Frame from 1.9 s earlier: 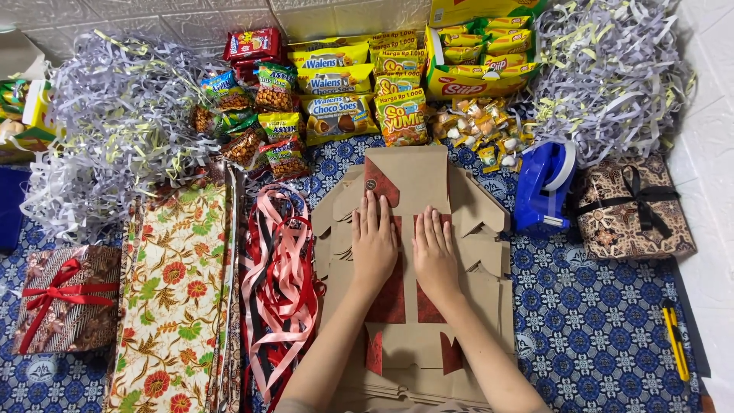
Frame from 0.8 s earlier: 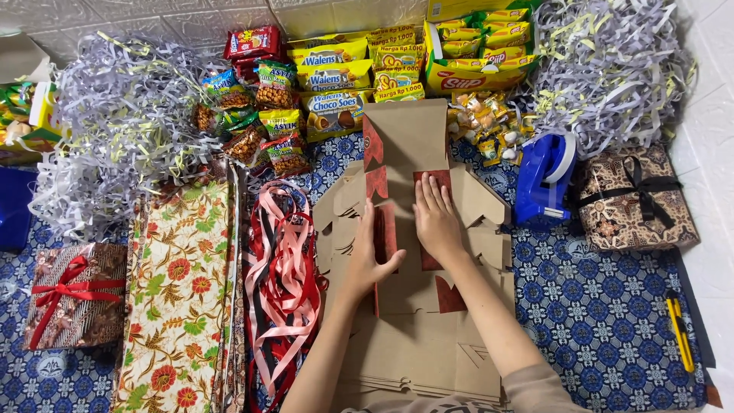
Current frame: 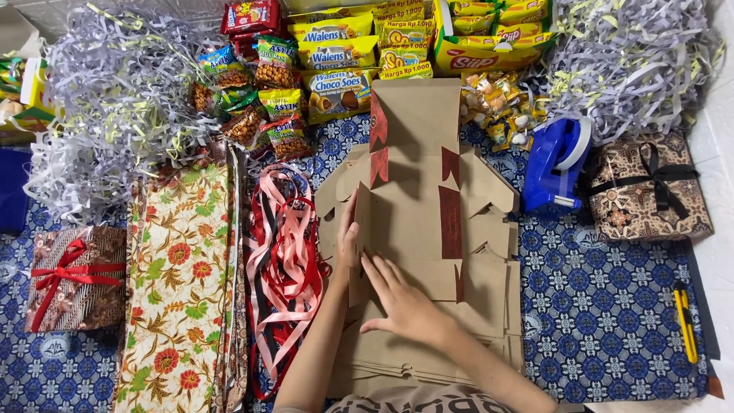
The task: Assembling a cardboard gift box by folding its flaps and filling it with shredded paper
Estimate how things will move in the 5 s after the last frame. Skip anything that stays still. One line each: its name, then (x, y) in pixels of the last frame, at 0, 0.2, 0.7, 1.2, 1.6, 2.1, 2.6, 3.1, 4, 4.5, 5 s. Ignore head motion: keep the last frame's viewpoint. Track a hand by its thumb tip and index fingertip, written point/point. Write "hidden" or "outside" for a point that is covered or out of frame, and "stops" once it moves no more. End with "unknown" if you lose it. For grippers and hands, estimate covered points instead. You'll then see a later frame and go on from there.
brown cardboard gift box: (413, 197) (412, 200) (421, 192) (434, 190) (436, 190) (439, 191) (439, 189) (420, 189) (419, 190) (426, 184) (427, 187)
left hand: (355, 221)/(354, 191) (352, 221)/(354, 191) (358, 219)/(361, 202) (374, 227)/(375, 213) (375, 230)/(375, 218) (381, 234)/(383, 225) (383, 240)/(389, 224) (383, 233)/(376, 204) stops
right hand: (359, 330)/(364, 257) (353, 307)/(360, 258) (386, 282)/(389, 279) (384, 258)/(379, 243) (383, 254)/(381, 236) (389, 250)/(390, 229) (397, 250)/(395, 231) (419, 238)/(436, 206) (456, 263)/(478, 210) (492, 231)/(514, 207) (507, 243)/(517, 240)

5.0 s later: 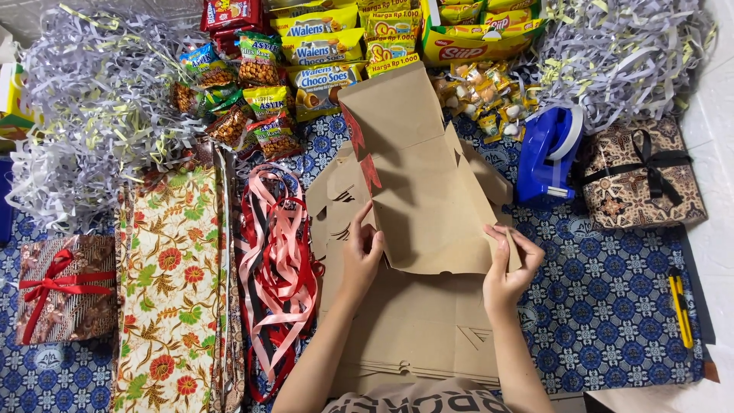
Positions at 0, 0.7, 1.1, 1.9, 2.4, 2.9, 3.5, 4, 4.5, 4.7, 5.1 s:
right hand: (503, 238)/(513, 235) (497, 224)/(494, 206) (496, 216)/(501, 185) (502, 224)/(504, 204) (494, 225)/(497, 207) (486, 215)/(494, 212) (479, 213)/(492, 206) (486, 201)/(479, 183) (488, 206)/(490, 193) (485, 207)/(492, 203) (476, 211)/(488, 191)

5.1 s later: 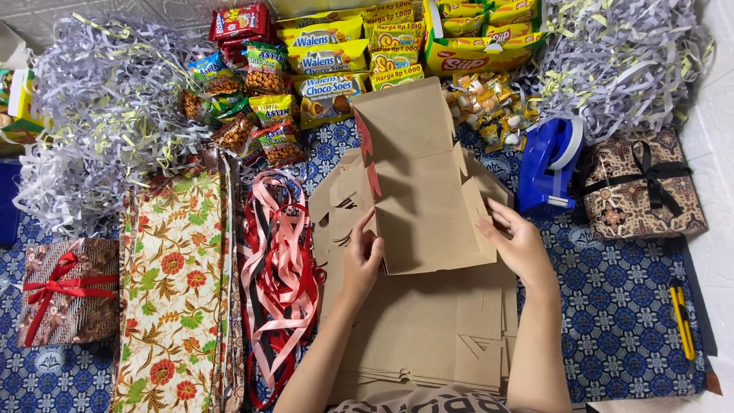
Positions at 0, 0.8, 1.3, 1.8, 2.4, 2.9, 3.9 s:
left hand: (377, 240)/(371, 210) (377, 241)/(371, 210) (377, 240)/(370, 210) (377, 240)/(370, 210) (377, 241)/(372, 212) (373, 241)/(357, 213) (371, 240)/(368, 232)
right hand: (476, 219)/(489, 200) (491, 228)/(486, 214) (496, 225)/(493, 214) (485, 223)/(495, 224) (468, 189)/(465, 174) (384, 188)/(378, 168) (380, 228)/(387, 220)

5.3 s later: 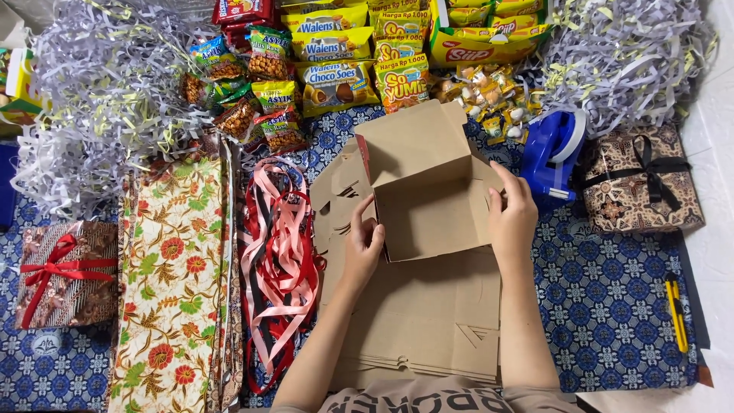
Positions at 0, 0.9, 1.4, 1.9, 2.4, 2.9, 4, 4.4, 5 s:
brown cardboard gift box: (425, 189) (426, 189) (426, 191) (425, 190) (427, 193) (417, 190) (412, 193) stops
left hand: (379, 226)/(371, 195) (379, 225)/(372, 194) (378, 226)/(371, 193) (378, 226)/(371, 194) (378, 227)/(373, 196) (369, 217)/(362, 186) (368, 219)/(360, 192) (345, 213)/(349, 200) (353, 211)/(354, 197)
right hand: (494, 190)/(495, 164) (487, 185)/(483, 185) (488, 184)/(488, 171) (490, 188)/(485, 179) (486, 194)/(482, 182) (479, 200)/(476, 187) (468, 194)/(467, 181) (586, 119)/(589, 100) (607, 13)/outside

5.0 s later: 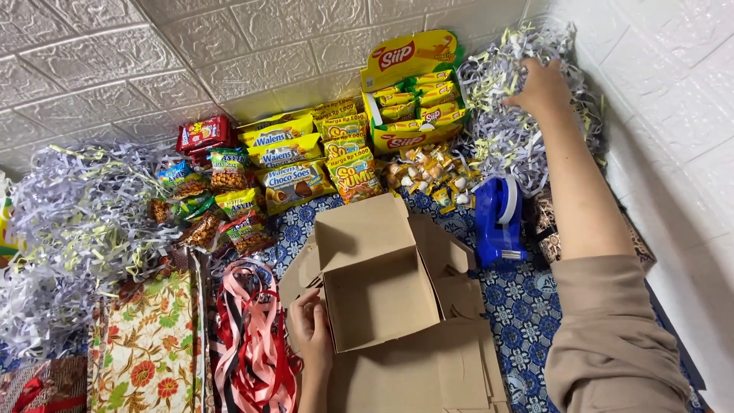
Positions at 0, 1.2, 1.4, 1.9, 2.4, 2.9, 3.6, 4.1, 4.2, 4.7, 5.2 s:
clump of shredded paper: (530, 94) (504, 152) (442, 290) (372, 313) (373, 307) (366, 310) (365, 310) (368, 310) (366, 312) (377, 304) (377, 304)
clump of shredded paper: hidden hidden hidden hidden hidden hidden hidden hidden hidden (548, 144) (580, 119)
left hand: (315, 306)/(316, 292) (310, 313)/(310, 299) (310, 316)/(313, 304) stops
right hand: (502, 101)/(525, 62) (686, 219)/(703, 194) (475, 334)/(499, 302) (388, 332)/(377, 315) (414, 393)/(400, 378) (359, 392)/(336, 366) (363, 325)/(351, 316) (354, 328)/(345, 306) (367, 307)/(362, 289) (528, 174)/(531, 133) (602, 116)/(599, 102)

